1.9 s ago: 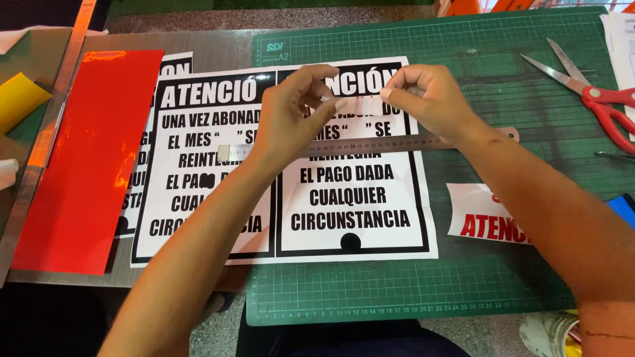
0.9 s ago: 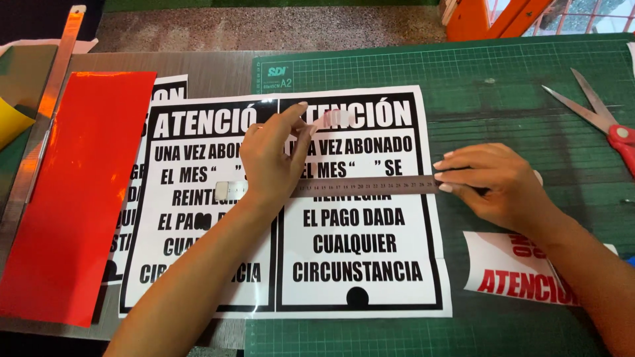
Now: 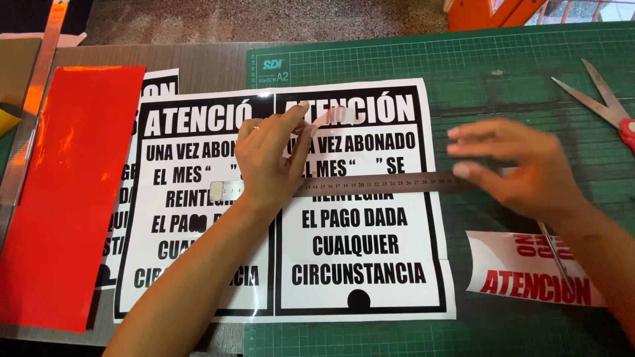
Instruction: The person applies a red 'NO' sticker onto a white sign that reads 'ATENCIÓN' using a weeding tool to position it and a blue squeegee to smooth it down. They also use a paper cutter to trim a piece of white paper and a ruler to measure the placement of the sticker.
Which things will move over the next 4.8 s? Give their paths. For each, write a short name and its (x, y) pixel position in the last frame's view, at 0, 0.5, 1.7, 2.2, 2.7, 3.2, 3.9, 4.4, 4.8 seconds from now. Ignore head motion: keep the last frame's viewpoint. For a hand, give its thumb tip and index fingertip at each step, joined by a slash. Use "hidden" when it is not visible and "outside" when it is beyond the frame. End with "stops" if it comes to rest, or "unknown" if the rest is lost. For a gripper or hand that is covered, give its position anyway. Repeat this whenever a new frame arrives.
red NO sticker on clear transfer tape: (335, 116) (349, 127) (363, 162) stops
left hand: (305, 120)/(306, 110) (323, 139)/(317, 117) (335, 159)/(344, 149) (336, 161)/(344, 149) (335, 162)/(347, 144) (335, 164)/(349, 138) (334, 163)/(349, 129) stops
right hand: (457, 169)/(451, 149) (368, 123)/(369, 124) (381, 156)/(386, 160) (379, 157)/(386, 159) (378, 158)/(383, 159) (379, 159)/(384, 159) (386, 156)/(385, 155) (380, 158)/(385, 156) (379, 161)/(384, 156)

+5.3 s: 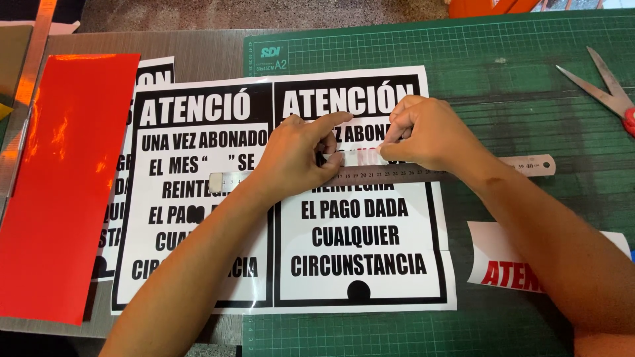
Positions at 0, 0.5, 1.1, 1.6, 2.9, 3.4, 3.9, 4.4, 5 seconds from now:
right hand: (378, 151)/(385, 147) (377, 152)/(386, 147) (380, 153)/(387, 147) (393, 147)/(392, 142) (386, 147)/(388, 149) (384, 151)/(386, 150) stops

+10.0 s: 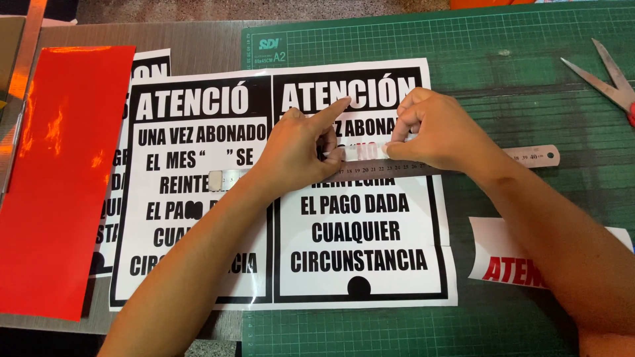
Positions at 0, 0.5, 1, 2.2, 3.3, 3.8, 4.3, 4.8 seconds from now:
red NO sticker on clear transfer tape: (366, 151) (365, 150) (366, 150) (367, 152) (366, 153) (362, 156) (358, 157) (351, 156)
blue squeegee: outside outside outside outside outside outside outside (393, 138)
right hand: (386, 149)/(396, 150) (382, 144)/(397, 147) (387, 139)/(394, 137) (391, 113)/(410, 115) outside/(619, 112) outside outside (399, 147)/(386, 125)

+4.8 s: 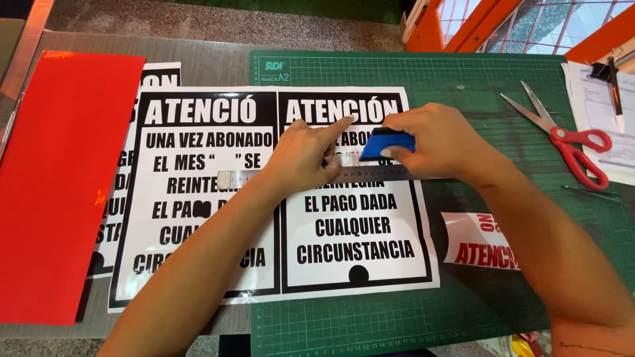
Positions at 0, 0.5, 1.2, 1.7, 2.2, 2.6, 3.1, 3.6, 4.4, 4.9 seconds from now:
red NO sticker on clear transfer tape: (353, 159) (364, 158) (347, 157) (361, 156) (347, 158) (362, 156) (362, 157) (364, 156) (366, 155) (355, 157)
blue squeegee: (387, 146) (377, 133) (377, 125) (396, 128) (373, 126) (432, 103) (496, 115) stops
left hand: (333, 158)/(351, 117) (332, 159)/(349, 114) (333, 158)/(348, 114) (332, 157)/(347, 114) (332, 158)/(347, 112) (334, 158)/(347, 112) (325, 127)/(338, 95) (319, 119)/(336, 93) (334, 153)/(349, 149) (344, 166)/(344, 151)
right hand: (391, 153)/(381, 135) (377, 144)/(372, 119) (389, 139)/(365, 156) (410, 147)/(390, 157) (379, 145)/(367, 159) (436, 124)/(415, 132) (475, 142)/(451, 105) (343, 149)/(356, 155) (376, 151)/(380, 150) (351, 198)/(358, 155)

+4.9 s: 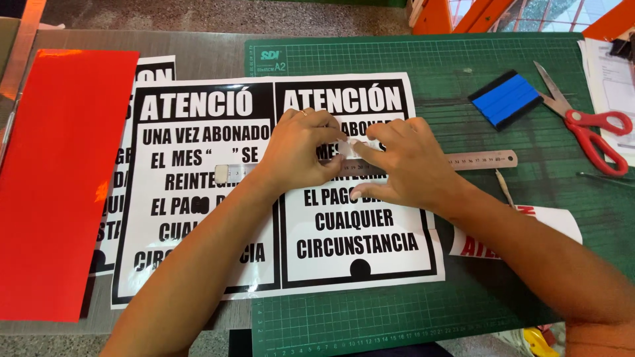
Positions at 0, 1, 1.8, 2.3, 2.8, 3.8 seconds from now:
thin metal weeding tool: (505, 188) (505, 188) (528, 201) outside (484, 127) (417, 88)
right hand: (349, 191)/(356, 147) (363, 138)/(371, 145) (500, 187)/(511, 202) outside/(629, 101) (438, 98)/(406, 96) (401, 114)/(387, 123)

